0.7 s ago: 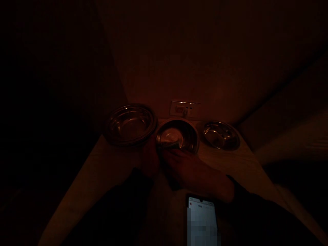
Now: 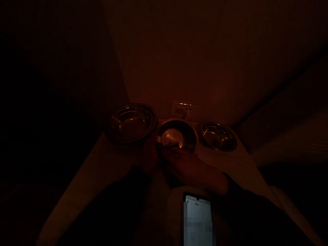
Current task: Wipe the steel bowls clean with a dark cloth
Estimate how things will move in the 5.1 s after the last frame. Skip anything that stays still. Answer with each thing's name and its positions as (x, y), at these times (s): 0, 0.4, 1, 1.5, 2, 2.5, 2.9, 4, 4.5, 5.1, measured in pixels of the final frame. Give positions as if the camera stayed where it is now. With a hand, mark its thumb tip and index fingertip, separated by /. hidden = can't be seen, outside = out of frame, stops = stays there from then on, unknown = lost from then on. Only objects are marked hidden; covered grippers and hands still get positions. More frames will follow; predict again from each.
dark cloth: (169, 161) (176, 163) (172, 160) (174, 161) (170, 161) (174, 160) (172, 160) (171, 160) (178, 162) (174, 160)
right hand: (165, 166)/(158, 153) (173, 169)/(167, 161) (172, 167)/(164, 156) (171, 162)/(163, 146) (167, 165)/(159, 152) (173, 165)/(164, 155) (171, 166)/(163, 154) (167, 165)/(160, 152) (176, 167)/(170, 158) (172, 167)/(165, 156)

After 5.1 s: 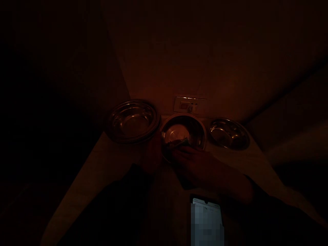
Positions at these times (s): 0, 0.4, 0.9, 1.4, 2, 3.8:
left hand: (157, 130)/(167, 132) (158, 130)/(165, 132) (156, 130)/(164, 130) (157, 132)/(161, 126) (159, 133)/(160, 126) (155, 131)/(165, 128)
right hand: (177, 167)/(169, 155) (171, 166)/(163, 151) (176, 168)/(171, 155) (174, 167)/(166, 154) (173, 167)/(166, 154) (182, 165)/(174, 155)

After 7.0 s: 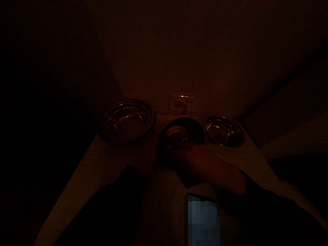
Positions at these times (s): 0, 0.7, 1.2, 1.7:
left hand: (155, 132)/(165, 134) (155, 132)/(165, 128) (158, 136)/(167, 130) (156, 136)/(160, 128)
right hand: (181, 160)/(171, 161) (179, 170)/(165, 159) (194, 211)/(175, 163) (184, 176)/(168, 162)

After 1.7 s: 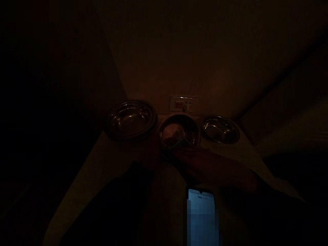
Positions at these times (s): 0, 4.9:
dark cloth: (179, 157) (172, 158)
right hand: (184, 167)/(169, 156) (169, 159)/(163, 159)

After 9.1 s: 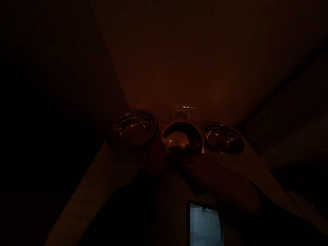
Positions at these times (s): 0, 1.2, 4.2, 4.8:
dark cloth: hidden (176, 164) (173, 163) (183, 166)

